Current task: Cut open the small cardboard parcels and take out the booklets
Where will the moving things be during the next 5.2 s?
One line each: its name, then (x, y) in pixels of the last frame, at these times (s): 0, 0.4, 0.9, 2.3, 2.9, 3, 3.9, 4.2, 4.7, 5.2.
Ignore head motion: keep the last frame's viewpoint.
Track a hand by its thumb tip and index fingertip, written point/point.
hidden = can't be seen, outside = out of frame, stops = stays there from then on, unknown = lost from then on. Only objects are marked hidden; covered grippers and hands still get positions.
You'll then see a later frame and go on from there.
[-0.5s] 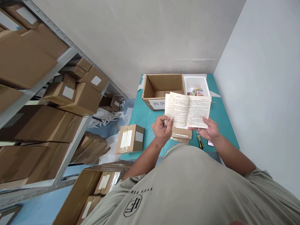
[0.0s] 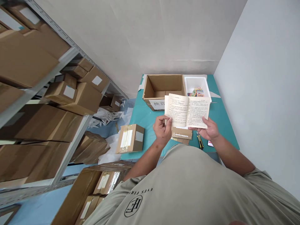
small taped cardboard parcel: (130, 139) (130, 139) (130, 139) (130, 139) (131, 137) (132, 137) (170, 129) (171, 131) (170, 131) (169, 132)
yellow and black utility knife: (200, 142) (200, 142) (200, 142) (200, 142) (198, 139) (199, 140) (198, 131) (198, 127) (172, 128) (167, 130)
left hand: (171, 118)/(168, 119) (170, 118)/(166, 118) (177, 122)/(169, 110) (156, 138)/(149, 132) (139, 143)/(119, 143) (139, 144)/(120, 142) (165, 140)/(164, 125) (168, 142)/(166, 124) (166, 143)/(161, 124) (168, 143)/(163, 123)
right hand: (200, 117)/(195, 110) (199, 117)/(194, 110) (197, 117)/(193, 113) (200, 134)/(202, 131) (195, 146)/(196, 140) (196, 146)/(199, 139) unknown

